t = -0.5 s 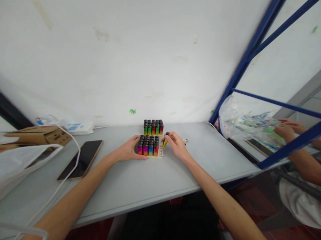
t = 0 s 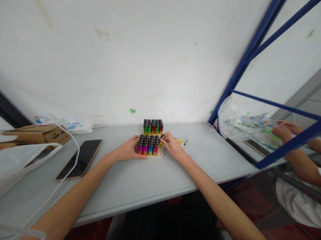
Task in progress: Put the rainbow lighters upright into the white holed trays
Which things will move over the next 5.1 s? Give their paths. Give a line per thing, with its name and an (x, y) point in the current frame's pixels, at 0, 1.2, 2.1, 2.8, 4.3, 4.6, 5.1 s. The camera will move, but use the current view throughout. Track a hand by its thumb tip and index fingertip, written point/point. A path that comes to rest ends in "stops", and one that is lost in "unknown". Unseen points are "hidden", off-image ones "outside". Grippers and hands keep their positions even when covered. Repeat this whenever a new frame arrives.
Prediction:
rainbow lighter: (183, 141) (179, 142) (179, 139) (181, 135) (166, 146) (162, 143) (161, 143)
right hand: (160, 140)/(162, 137) (184, 138)/(184, 139) (180, 138)/(181, 140) (179, 130)/(182, 135) (163, 140)/(170, 148) (161, 143)/(166, 147) (170, 142)/(171, 143)

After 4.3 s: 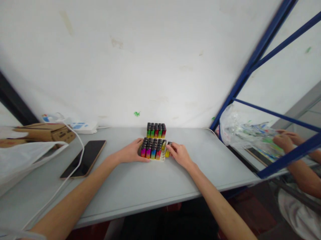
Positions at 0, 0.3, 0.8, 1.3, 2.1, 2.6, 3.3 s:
rainbow lighter: (184, 151) (184, 151) (184, 151) (179, 147) (180, 139) (177, 143) (164, 148)
right hand: (166, 144)/(172, 152) (163, 147)/(168, 151) (172, 146)/(173, 147) (184, 148)/(185, 146) (177, 130)/(176, 141) (174, 134)/(174, 145) (169, 144)/(168, 145)

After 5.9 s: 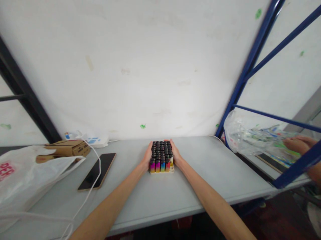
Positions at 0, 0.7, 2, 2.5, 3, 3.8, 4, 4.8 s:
white holed tray of rainbow lighters: (162, 165) (162, 166) (141, 150) stops
white holed tray of rainbow lighters: (161, 148) (162, 149) (183, 154) (178, 149) (175, 155) (170, 156) stops
left hand: (154, 141)/(158, 145) (142, 140)/(142, 150) (143, 152)/(139, 142) (172, 155)/(166, 138) (182, 165)/(171, 143) (174, 166)/(170, 142) stops
right hand: (171, 137)/(166, 144) (170, 133)/(167, 138) (173, 150)/(177, 142) (167, 140)/(175, 143) (169, 142)/(174, 147) (173, 146)/(170, 147) (175, 145)/(173, 147) (171, 146)/(172, 147)

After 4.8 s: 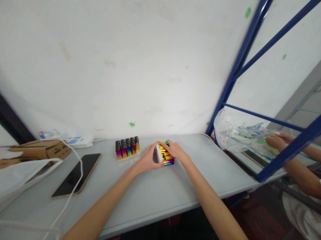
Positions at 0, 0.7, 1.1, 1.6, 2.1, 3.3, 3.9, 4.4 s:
handful of rainbow lighters: (165, 145) (177, 145) (177, 149) (180, 157) hidden hidden hidden hidden
right hand: (161, 145)/(162, 146) (175, 139)/(176, 145) (177, 144)/(177, 148) (180, 150)/(176, 148) (173, 147)/(173, 146) (168, 146)/(168, 149) (161, 153)/(160, 153) (158, 154)/(157, 154)

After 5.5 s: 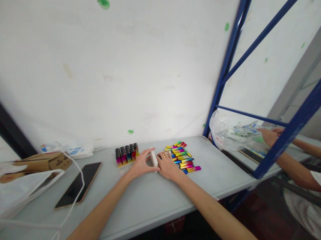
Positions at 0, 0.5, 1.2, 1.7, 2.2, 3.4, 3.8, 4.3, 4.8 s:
white holed tray of rainbow lighters: (127, 156) (127, 156) (127, 156) (127, 156) (127, 156) (158, 156) stops
white holed tray of rainbow lighters: (154, 160) (148, 154) (154, 145) stops
left hand: (158, 168)/(155, 149) (152, 159)/(149, 147) (159, 149)/(152, 142) (140, 153)/(135, 139) (127, 162)/(119, 142) (162, 157)/(157, 141) (165, 159)/(158, 148) stops
right hand: (157, 164)/(155, 159) (157, 160)/(158, 158) (161, 157)/(161, 156) (161, 157)/(161, 157) (164, 154)/(163, 157) (166, 148)/(163, 143) (165, 145)/(163, 145) (168, 145)/(166, 145) (168, 144)/(165, 145)

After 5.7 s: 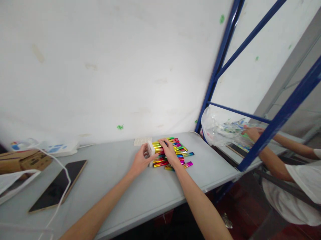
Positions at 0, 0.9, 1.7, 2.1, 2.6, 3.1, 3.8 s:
bunch of rainbow lighters: (159, 147) (164, 146) (166, 148) stops
gold and magenta lighter: hidden hidden hidden (158, 185) (158, 185) (169, 172) hidden
gold and teal lighter: hidden hidden (173, 177) (173, 177) (173, 177) (173, 177) (161, 169)
left hand: (158, 155)/(151, 145) (160, 156)/(152, 145) (160, 153)/(152, 143) (161, 153)/(151, 141) (154, 176)/(155, 165) (168, 174)/(168, 173) (157, 159)/(152, 146)
right hand: (160, 141)/(158, 144) (173, 138)/(169, 144) (175, 135)/(170, 145) (173, 135)/(171, 144) (176, 135)/(173, 143) (176, 161)/(173, 159) (166, 162)/(164, 157)

